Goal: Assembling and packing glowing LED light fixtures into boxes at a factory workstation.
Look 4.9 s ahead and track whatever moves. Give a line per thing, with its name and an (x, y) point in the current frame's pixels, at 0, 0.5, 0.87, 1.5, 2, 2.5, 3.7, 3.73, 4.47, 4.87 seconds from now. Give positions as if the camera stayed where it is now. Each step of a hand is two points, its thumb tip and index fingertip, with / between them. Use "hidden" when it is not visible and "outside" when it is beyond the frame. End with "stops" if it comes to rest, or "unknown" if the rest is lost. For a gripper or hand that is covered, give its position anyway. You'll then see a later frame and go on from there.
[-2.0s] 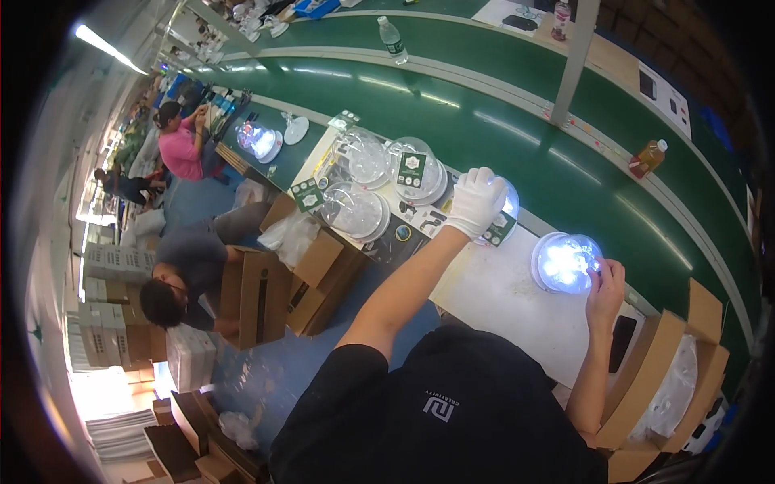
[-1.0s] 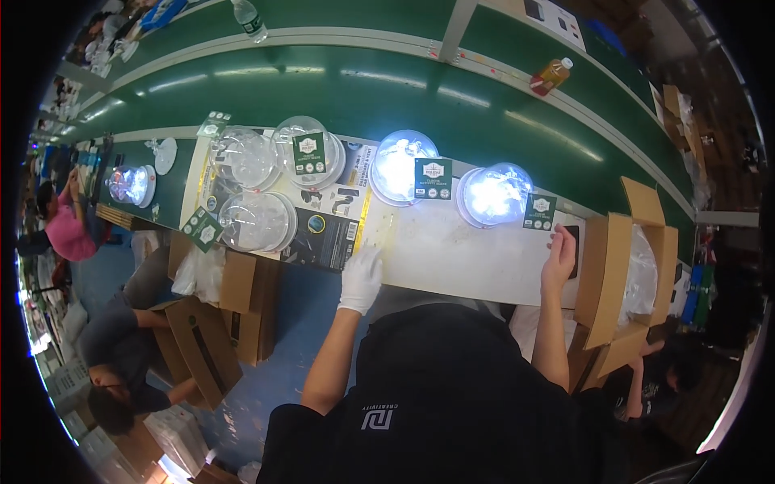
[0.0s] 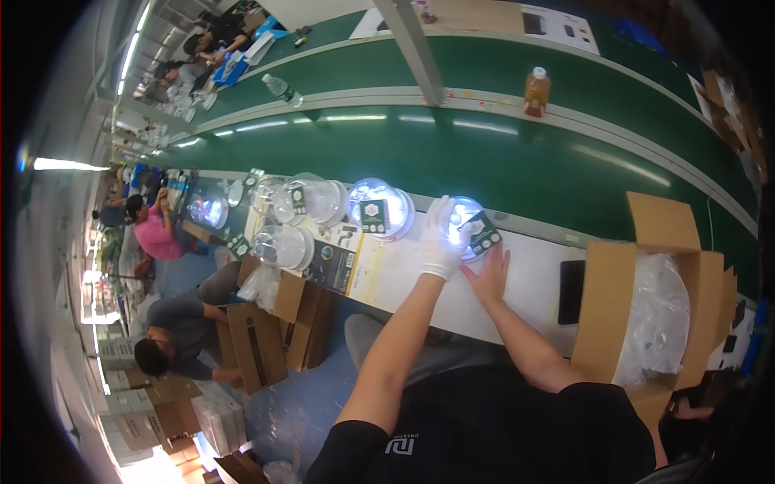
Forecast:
clear dome LED lamp with green tag: (465, 229) (468, 226) (467, 234) (380, 313) (453, 238) (462, 232) (455, 224) stops
clear dome LED lamp with green tag: (380, 209) (380, 209) (380, 209) (380, 209) (380, 209) (380, 209) (386, 214) (387, 214) (361, 236) (344, 291)
left hand: (469, 225)/(450, 199) (464, 222)/(440, 191) (458, 212)/(451, 192) (339, 319)/(354, 302) (427, 240)/(425, 223) (462, 201)/(464, 192) (369, 193)/(362, 180) (365, 196)/(358, 183) (328, 260)/(336, 245) (319, 289)/(326, 271)
right hand: (461, 264)/(493, 237) (468, 260)/(499, 237) (499, 245)/(508, 236) (381, 376)/(375, 356) (489, 266)/(492, 247) (500, 239)/(478, 244) (483, 301)/(475, 302) (480, 304)/(472, 304) (380, 240)/(390, 214) (353, 367)/(339, 343)

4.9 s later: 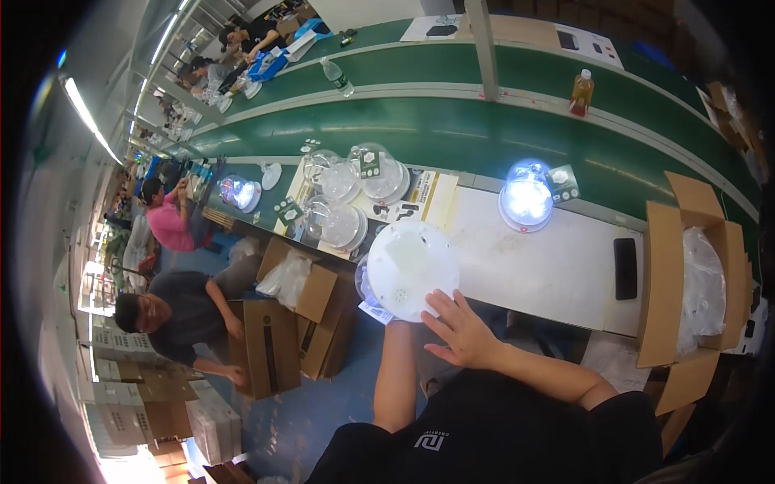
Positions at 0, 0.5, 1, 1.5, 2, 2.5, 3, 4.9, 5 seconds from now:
clear dome LED lamp with green tag: (406, 272) (441, 198) (466, 198) (448, 192) stops
long open cardboard box: (265, 347) (265, 347) (265, 347) (265, 347) (313, 348) (332, 353) (363, 350) (450, 305) (442, 302)
clear plastic packing tray: hidden hidden hidden (326, 351) (317, 349) hidden hidden (426, 323) (375, 321)
left hand: (372, 273)/(381, 255) (410, 173)/(410, 161) (460, 165)/(457, 161) (377, 358)/(348, 357) (358, 342)/(355, 350) (266, 381)/(278, 388) (338, 412)/(343, 418) (488, 406)/(487, 380) (472, 399)/(470, 381)
right hand: (430, 347)/(423, 312) (459, 247)/(461, 219) (491, 247)/(497, 258) (543, 316)/(541, 324) (536, 318)/(536, 325) (449, 350)/(443, 343) (405, 425)/(357, 362) unknown

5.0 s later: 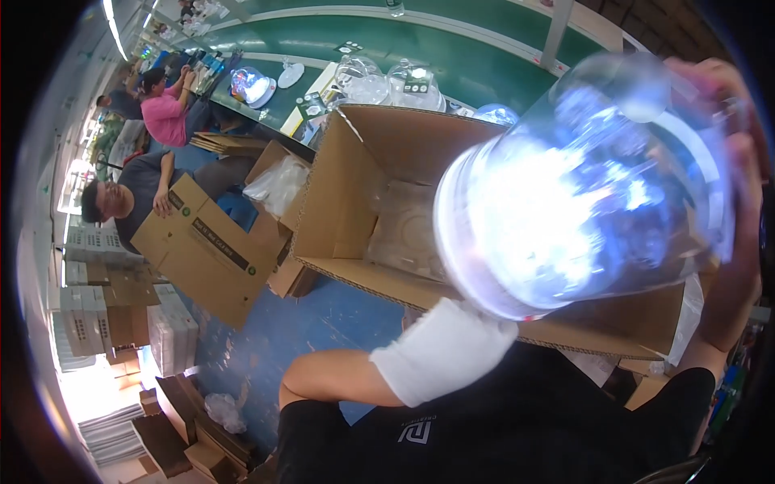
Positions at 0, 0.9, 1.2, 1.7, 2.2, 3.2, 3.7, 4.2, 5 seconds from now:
clear dome LED lamp with green tag: (494, 117) (494, 117) (494, 117) (494, 117) (494, 117) (496, 139) (546, 37) (646, 205) (553, 254)
long open cardboard box: (478, 230) (469, 250) (468, 249) (474, 254) (483, 248) (509, 241) stops
clear plastic packing tray: (406, 232) (472, 272) (469, 273) (475, 269) (495, 246) (506, 242) (506, 250) (474, 245) (486, 248)
left hand: (491, 344)/(495, 323) (492, 378)/(503, 354) (494, 377)/(506, 353) (490, 377)/(502, 355) (486, 365)/(502, 339) (431, 208)/(433, 201) (430, 221)/(427, 215) (437, 220)/(444, 209) (471, 232)/(471, 230)

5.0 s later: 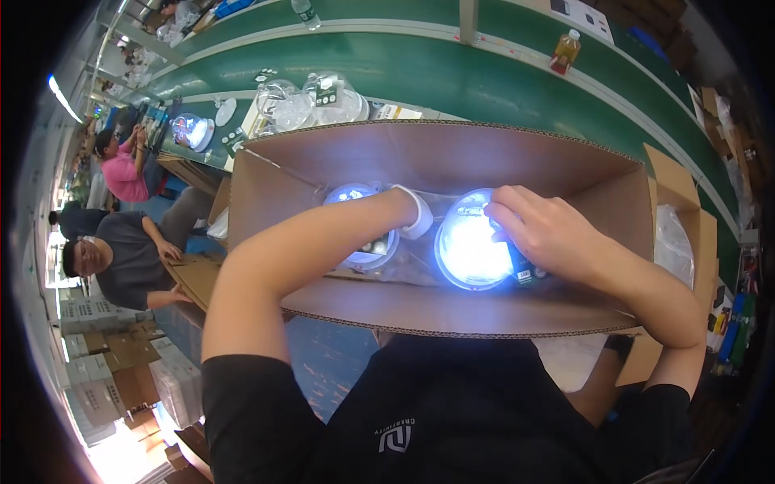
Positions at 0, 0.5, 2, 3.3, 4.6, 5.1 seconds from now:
clear dome LED lamp with green tag: (480, 240) (479, 247) (467, 228) stops
clear plastic packing tray: (430, 242) (428, 246) (442, 236) (452, 237) (471, 232) (471, 232)
left hand: (409, 230)/(411, 227) (441, 219)/(463, 200) (362, 233)/(357, 195) (351, 224)/(350, 206) (384, 192)/(386, 173) (327, 90)/(313, 79)
right hand: (500, 234)/(500, 216) (496, 248)/(501, 230) (521, 254)/(510, 239) (535, 245)/(540, 243) (603, 219)/(603, 205) (596, 221)/(598, 216)

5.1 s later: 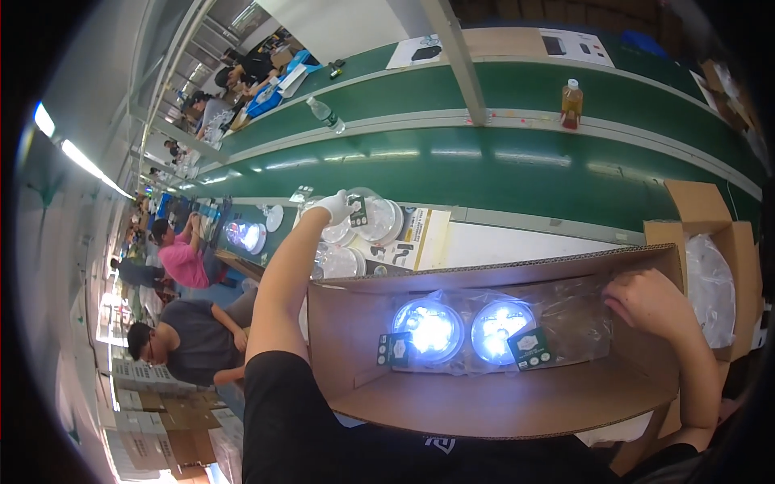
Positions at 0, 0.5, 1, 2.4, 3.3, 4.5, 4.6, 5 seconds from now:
clear dome LED lamp with green tag: (373, 218) (373, 218) (371, 203) (599, 355) (577, 337) (589, 330) stops
left hand: (359, 206)/(345, 195) (356, 200)/(344, 196) (338, 170)/(332, 169) (565, 261)/(556, 264) (575, 295)/(561, 294) (601, 320)/(592, 315) stops
right hand: (613, 306)/(615, 299) (608, 305)/(614, 301) (607, 302)/(615, 299) (626, 283)/(618, 279) (624, 278)/(612, 275) (624, 284)/(621, 279) (624, 285)/(621, 280) (626, 300)/(628, 295)

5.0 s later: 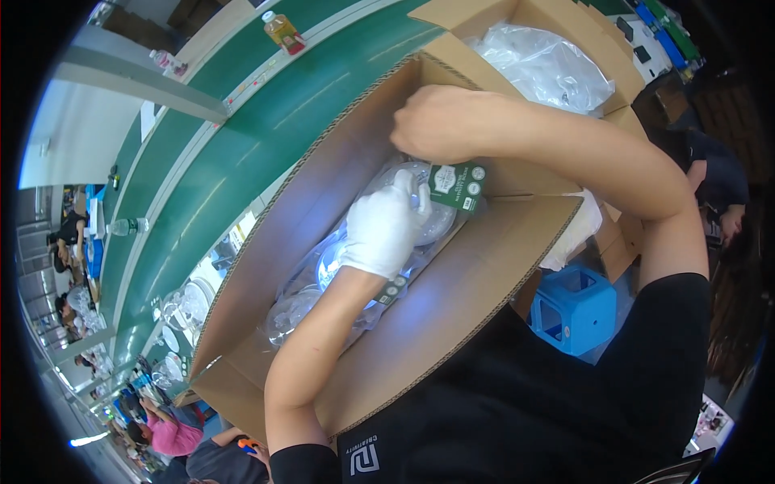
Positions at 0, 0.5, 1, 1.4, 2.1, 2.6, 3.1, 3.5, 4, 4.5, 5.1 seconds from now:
left hand: (420, 187)/(405, 190) (412, 170)/(398, 175) (423, 172)/(410, 175) (439, 184)/(425, 185) (423, 190)/(410, 183) (366, 218)/(359, 217) (372, 211)/(360, 204) (446, 190)/(434, 164) (335, 284)/(327, 245) (298, 356)/(261, 307) (300, 349)/(281, 309)
right hand: (429, 147)/(429, 141) (483, 236)/(490, 230) (492, 217)/(483, 212) (504, 230)/(509, 224) (467, 170)/(449, 160) (480, 168)/(454, 153) (481, 175)/(455, 160) (479, 174)/(457, 162) (486, 168)/(457, 158) (545, 39)/(544, 25) (547, 89)/(554, 74)

